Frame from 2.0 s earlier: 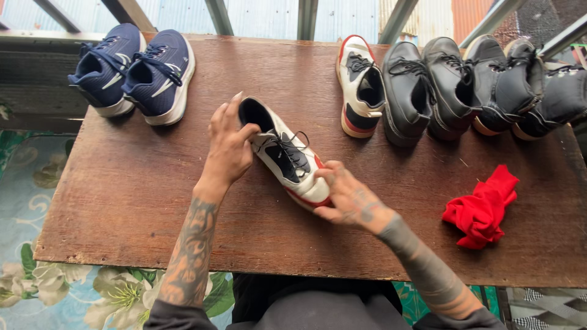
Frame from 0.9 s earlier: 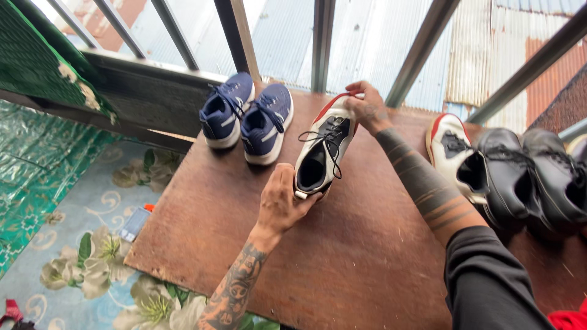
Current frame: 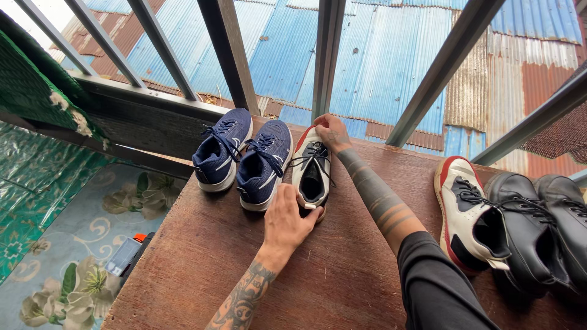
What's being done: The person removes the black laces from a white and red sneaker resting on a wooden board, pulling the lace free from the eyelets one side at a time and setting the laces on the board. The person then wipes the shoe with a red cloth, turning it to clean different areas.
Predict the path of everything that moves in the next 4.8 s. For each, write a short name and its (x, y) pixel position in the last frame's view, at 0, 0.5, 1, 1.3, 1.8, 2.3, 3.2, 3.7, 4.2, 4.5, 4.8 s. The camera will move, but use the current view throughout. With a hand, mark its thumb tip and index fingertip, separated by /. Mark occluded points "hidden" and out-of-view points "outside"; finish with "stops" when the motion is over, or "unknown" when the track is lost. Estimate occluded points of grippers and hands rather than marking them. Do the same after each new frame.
white and red sneaker: (311, 171) (334, 192) stops
white and red sneaker: (471, 215) (471, 215) (458, 209) (452, 219) (445, 276) outside outside stops
black shoelace: (471, 194) (471, 194) (471, 194) (452, 202) (439, 268) outside outside outside outside outside outside
left hand: (321, 207)/(298, 197) (389, 224)/(373, 197) (468, 266)/(462, 236) (462, 259)/(459, 248) (433, 249)/(432, 229) outside outside/(409, 299) outside outside/(440, 327) outside (394, 315)/(396, 315)
right hand: (319, 128)/(318, 123) (364, 138)/(365, 130) (468, 202)/(459, 181) (466, 211)/(449, 199) (475, 263)/(446, 244) outside outside outside outside/(453, 328) outside outside

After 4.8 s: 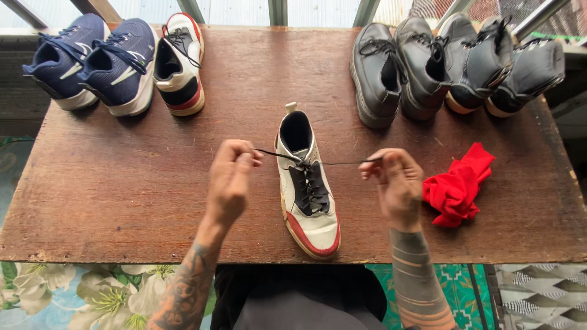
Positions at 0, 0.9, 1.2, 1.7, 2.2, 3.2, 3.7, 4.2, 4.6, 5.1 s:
black shoelace: (310, 176) (307, 181) (306, 188) (310, 181) (307, 179) (309, 178) (308, 171) (306, 183) (310, 178) (304, 178)
left hand: (246, 153)/(252, 155) (296, 177)/(297, 169) (299, 175)/(299, 167) (299, 172)/(301, 160) (295, 167)/(292, 162) (278, 168)/(278, 164) (207, 159)/(212, 159) (248, 154)/(264, 129) (307, 178)/(308, 166) (266, 186)/(269, 182)
right hand: (394, 155)/(376, 160) (313, 172)/(311, 163) (309, 170)/(308, 165) (318, 165)/(321, 162) (313, 162)/(312, 156) (347, 175)/(356, 174) (379, 158)/(383, 161) (304, 169)/(296, 156) (325, 167)/(320, 160) (328, 166)/(317, 159)

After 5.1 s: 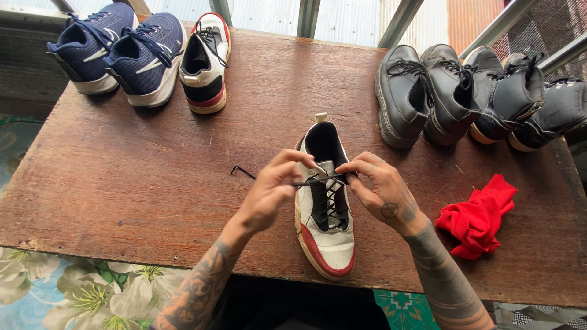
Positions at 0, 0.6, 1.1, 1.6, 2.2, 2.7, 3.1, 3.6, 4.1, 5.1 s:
black shoelace: (326, 188) (313, 190) (333, 185) (337, 188) (335, 200) (332, 194) (324, 190) (319, 191) (309, 187) (305, 189)
left hand: (289, 193)/(292, 188) (227, 153)/(200, 116) (307, 181)/(322, 169) (315, 191)/(323, 171) (329, 193)/(328, 181) (325, 190)/(326, 185) (302, 196)/(296, 193) (288, 193)/(294, 194) (201, 168)/(214, 171) (246, 180)/(246, 173)
right hand: (351, 178)/(341, 170) (335, 185)/(336, 178) (385, 161)/(377, 171) (450, 138)/(454, 154) (336, 179)/(332, 168) (348, 177)/(339, 169) (348, 176)/(343, 170) (350, 178)/(342, 170) (348, 178)/(339, 169) (342, 174)/(335, 167)

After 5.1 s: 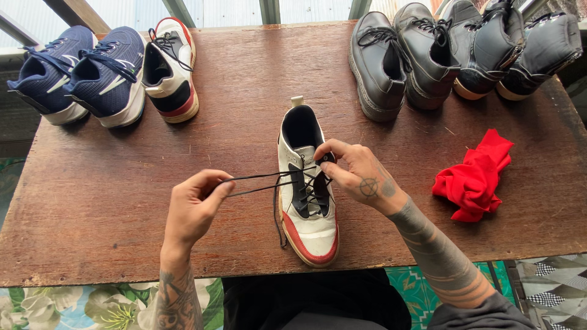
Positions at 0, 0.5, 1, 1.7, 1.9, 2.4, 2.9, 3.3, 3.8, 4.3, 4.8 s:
black shoelace: (293, 185) (310, 189) (309, 182) (293, 180) (293, 182) (301, 188) (301, 184) (305, 181) (309, 187) (308, 195) (290, 190)
left hand: (230, 186)/(230, 179) (311, 172)/(316, 149) (292, 167)/(289, 164) (230, 181)/(237, 180) (226, 169)/(223, 155) (277, 176)/(292, 163) (278, 183)/(288, 169) (292, 181)/(287, 167) (297, 194)/(305, 168) (305, 196)/(305, 188) (215, 204)/(221, 205)
right hand: (324, 165)/(316, 158) (326, 165)/(317, 156) (329, 163)/(317, 153) (339, 161)/(324, 152) (328, 171)/(317, 163) (326, 177)/(329, 184) (433, 116)/(428, 148) (427, 115)/(412, 137) (388, 144)/(394, 122) (315, 176)/(322, 161) (326, 170)/(324, 166)

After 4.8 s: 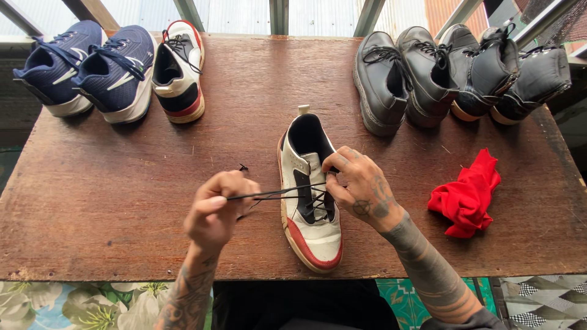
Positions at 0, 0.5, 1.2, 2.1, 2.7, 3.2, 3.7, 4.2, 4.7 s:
white and red sneaker: (310, 192) (310, 190) (302, 195) (313, 186) (309, 186) (311, 187) (311, 182) (305, 181) (300, 178)
black shoelace: (293, 192) (278, 200) (303, 196) (328, 186) (320, 195) (320, 195) (319, 194) (313, 189) (284, 189)
left hand: (216, 201)/(222, 203) (206, 180)/(204, 178) (272, 186)/(291, 172) (292, 182)/(292, 175) (298, 190)/(305, 176) (299, 190)/(304, 181) (321, 201)/(319, 179) (305, 192)/(302, 181) (250, 185)/(251, 190)
right hand: (329, 174)/(327, 170) (319, 197)/(319, 189) (352, 184)/(358, 191) (505, 120)/(487, 127) (359, 176)/(365, 156) (329, 179)/(335, 177) (325, 183)/(317, 170) (327, 168)/(318, 152) (324, 167)/(314, 149)

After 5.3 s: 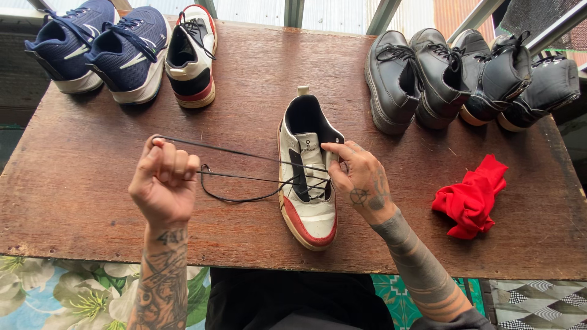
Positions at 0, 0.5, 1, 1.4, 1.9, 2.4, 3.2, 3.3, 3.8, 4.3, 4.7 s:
black shoelace: (271, 179) (268, 182) (269, 182) (271, 182) (271, 184) (307, 188) (317, 179) (318, 181) (322, 182) (316, 192) (311, 188)
left hand: (155, 149)/(162, 144) (172, 159)/(175, 157) (163, 154)/(156, 153) (212, 184)/(213, 172) (162, 154)/(168, 154) (283, 169)/(311, 147) (284, 170)/(296, 168) (284, 170)/(296, 168) (306, 188)/(306, 179) (308, 194)/(307, 188) (299, 199)/(296, 199)
right hand: (334, 162)/(325, 146) (331, 164)/(322, 157) (331, 165)/(323, 159) (334, 160)/(327, 154) (331, 162)/(324, 156) (316, 185)/(324, 187) (450, 129)/(434, 147) (481, 122)/(461, 141) (417, 153)/(422, 136) (315, 172)/(329, 158) (330, 168)/(336, 155)

